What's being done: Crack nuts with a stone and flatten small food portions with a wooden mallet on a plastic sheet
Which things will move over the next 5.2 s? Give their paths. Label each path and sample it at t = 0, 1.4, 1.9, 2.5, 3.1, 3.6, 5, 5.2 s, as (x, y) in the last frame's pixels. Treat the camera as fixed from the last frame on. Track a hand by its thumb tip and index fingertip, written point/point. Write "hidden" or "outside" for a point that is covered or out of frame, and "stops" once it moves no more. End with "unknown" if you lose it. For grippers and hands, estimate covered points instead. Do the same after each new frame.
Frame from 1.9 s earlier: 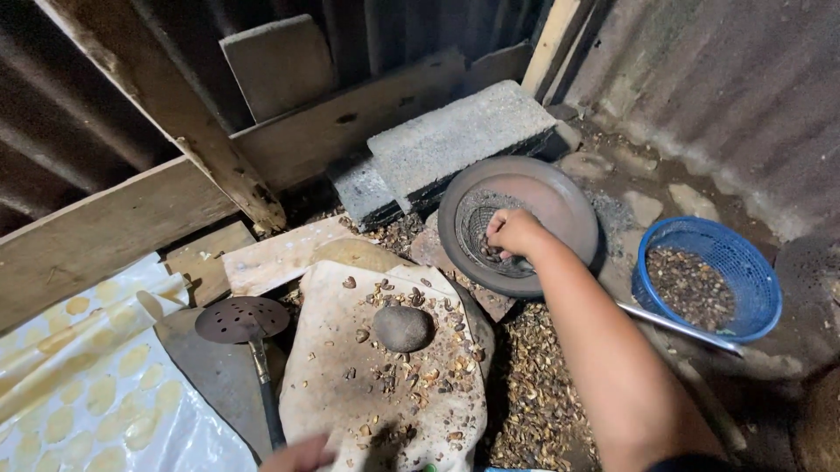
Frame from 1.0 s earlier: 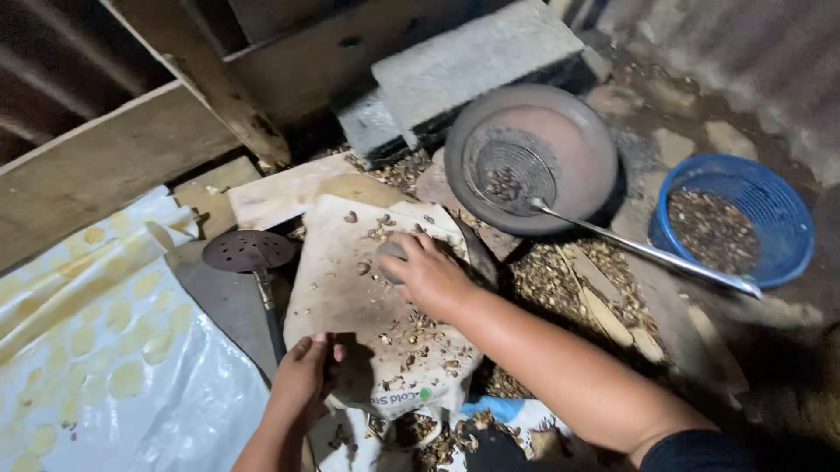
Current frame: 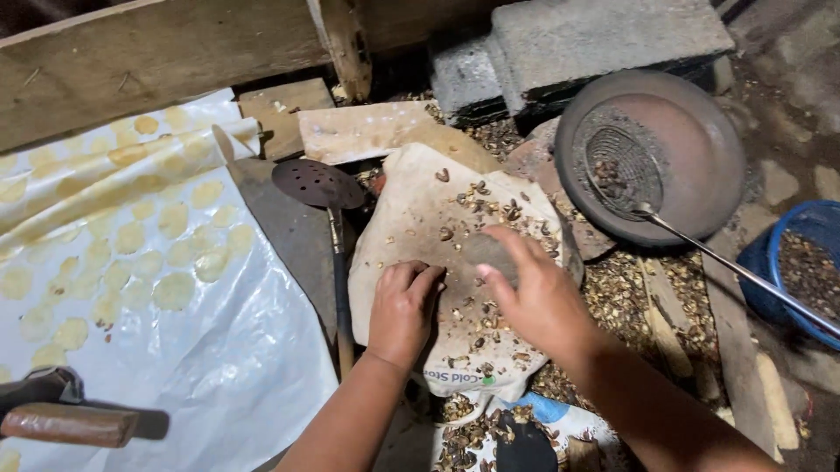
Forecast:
round grey stone: (490, 258) (481, 260) (450, 286) (448, 271) (442, 257) (410, 277) (490, 222) (490, 222)
handful of roasted nuts: hidden (431, 284) (411, 286) (426, 282) (410, 270) hidden (450, 290) (452, 288)
left hand: (444, 286)/(442, 271) (424, 287)/(422, 272) (416, 289)/(414, 276) (426, 286)/(415, 276) (406, 279)/(395, 249) (401, 290)/(374, 248) (443, 296)/(438, 283) (445, 295)/(447, 290)
right hand: (494, 274)/(490, 223) (470, 279)/(476, 245) (445, 299)/(438, 267) (445, 288)/(440, 253) (439, 285)/(439, 251) (409, 287)/(395, 258) (455, 299)/(445, 280) (463, 306)/(460, 292)

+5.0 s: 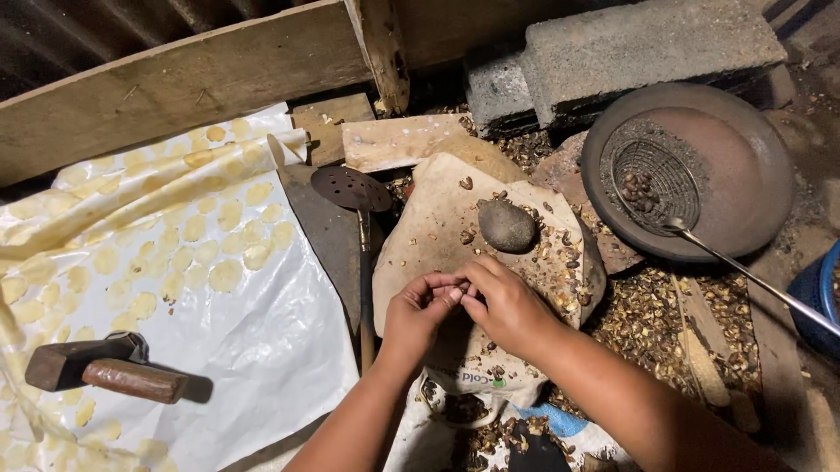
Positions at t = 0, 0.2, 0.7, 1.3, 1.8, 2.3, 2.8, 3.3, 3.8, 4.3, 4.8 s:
mallet with wooden handle: (105, 372) (105, 372) (105, 372) (105, 372) (105, 372) (105, 372) (105, 372) (105, 372) (105, 372) (105, 372) (150, 343)
handful of roasted nuts: (462, 287) (463, 285) (480, 305) (483, 316) (494, 312) (471, 284) (502, 284) (439, 278) (420, 319) hidden hidden
left hand: (456, 292)/(453, 281) (457, 291)/(460, 287) (484, 312)/(478, 303) (481, 317)/(479, 310) (479, 315)/(484, 305) (420, 281)/(435, 282) (422, 338)/(420, 323) (412, 322)/(414, 320) (393, 310)/(422, 311) outside/(9, 233) (94, 338)/(110, 315)
right hand: (467, 296)/(458, 277) (472, 302)/(470, 288) (483, 297)/(484, 309) (493, 305)/(488, 317) (523, 303)/(512, 306) (517, 280)/(490, 270) (502, 285)/(502, 285) (448, 287)/(447, 282) (431, 322)/(418, 292) (168, 389)/(184, 363) (157, 368)/(186, 345)

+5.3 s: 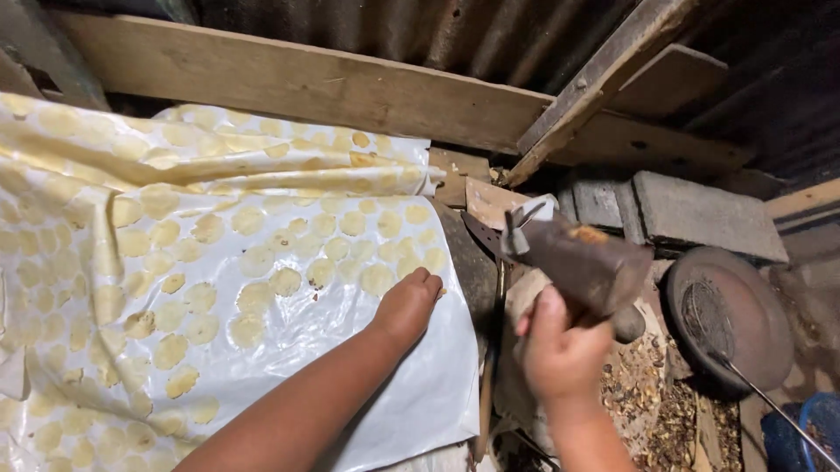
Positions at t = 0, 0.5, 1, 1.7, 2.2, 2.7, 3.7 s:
mallet with wooden handle: (571, 278) (538, 280) (478, 285) (434, 310) (547, 306) (453, 296) (437, 290)
handful of roasted nuts: hidden (435, 301) (409, 298) (372, 294) (398, 310) (318, 306) hidden
left hand: (438, 296)/(434, 296) (429, 303)/(431, 297) (363, 284)/(375, 286) (377, 304)/(381, 290) (395, 320)/(391, 316) (320, 309)/(324, 295) (331, 310)/(297, 269)
right hand: (537, 299)/(530, 305) (528, 300)/(531, 316) (466, 314)/(484, 324) (438, 332)/(455, 326) (493, 326)/(503, 308) (423, 326)/(453, 336) (426, 315)/(440, 319)

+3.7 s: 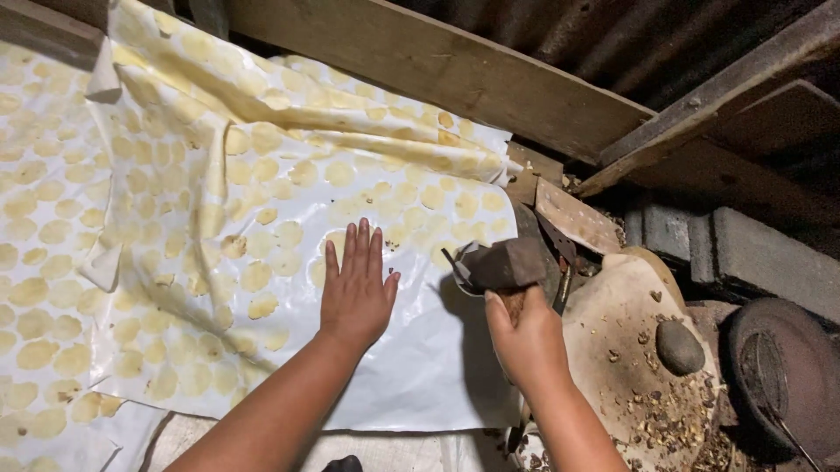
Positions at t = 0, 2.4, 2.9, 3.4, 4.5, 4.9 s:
round grey stone: (679, 347) (679, 347) (679, 347) (679, 347) (681, 407) (666, 391)
mallet with wooden handle: (507, 277) (561, 311) stops
long-handled wire strainer: (772, 412) (815, 410) (793, 402) stops
handful of roasted nuts: hidden hidden (737, 357) (737, 359) (654, 381) (653, 385)
right hand: (493, 299)/(504, 306) outside (738, 362)/(745, 360) (730, 364)/(733, 364) (688, 416)/(692, 385) (669, 408)/(668, 381)

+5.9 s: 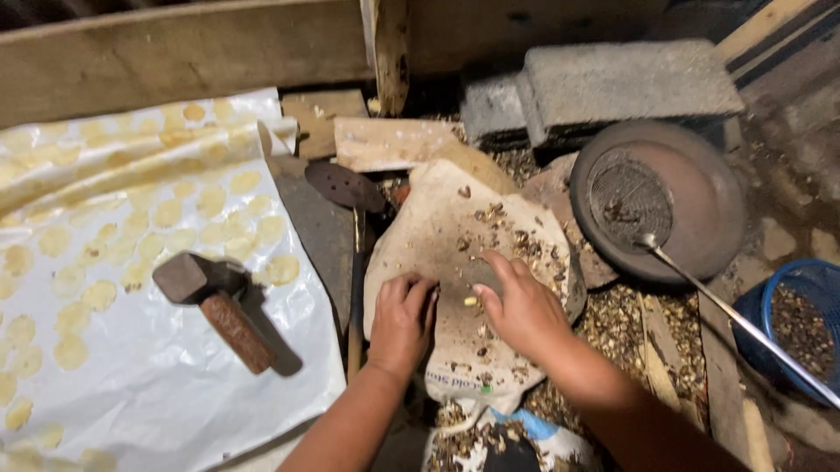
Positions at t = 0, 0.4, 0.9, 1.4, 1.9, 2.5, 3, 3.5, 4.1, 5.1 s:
round grey stone: (491, 274) (483, 279) (473, 277) (476, 284) (475, 264) (452, 279) (456, 272) (447, 279) (452, 269) (498, 243)
left hand: (435, 295)/(436, 284) (442, 287)/(439, 282) (427, 299)/(431, 277) (446, 285)/(438, 281) (425, 299)/(432, 277) (422, 287)/(426, 270) (425, 281)/(424, 273) (408, 300)/(417, 277) (409, 293)/(394, 260) (413, 306)/(416, 284)
right hand: (481, 288)/(483, 256) (475, 295)/(471, 266) (463, 293)/(462, 259) (471, 310)/(468, 277) (473, 281)/(471, 244) (447, 295)/(443, 268) (450, 288)/(447, 259) (440, 288)/(437, 259) (448, 290)/(440, 246) (491, 273)/(479, 231)

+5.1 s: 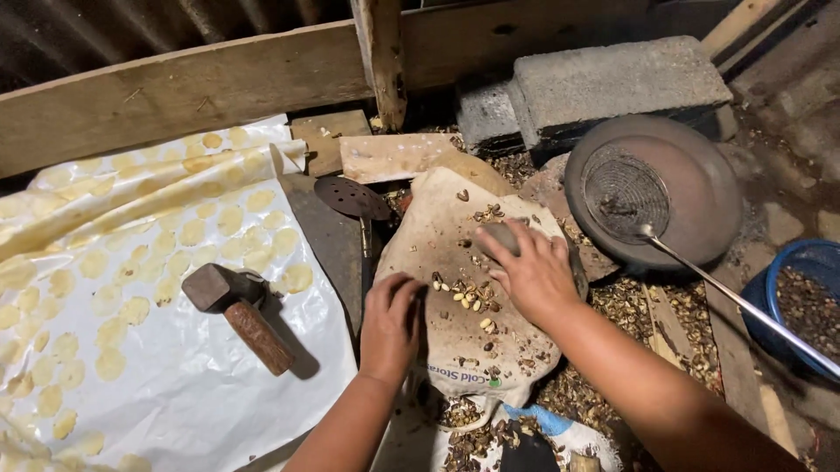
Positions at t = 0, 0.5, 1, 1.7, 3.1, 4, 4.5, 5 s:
mallet with wooden handle: (238, 311) (238, 311) (238, 311) (238, 311) (238, 311) (215, 276) outside (18, 304)
handful of roasted nuts: (467, 299) (467, 299) (467, 299) (490, 284) (453, 323) hidden hidden hidden
left hand: (420, 304)/(421, 283) (441, 284)/(430, 290) (416, 277)/(416, 291) (419, 279)/(428, 278) (449, 301)/(466, 295) (31, 371)/(36, 354) (51, 323)/(57, 312) (19, 371)/(30, 351)
right hand: (493, 269)/(478, 229) (488, 316)/(487, 311) (494, 309)/(496, 302) (487, 299)/(482, 296) (504, 285)/(501, 280) (230, 301)/(258, 278) outside (33, 323)/(78, 303)

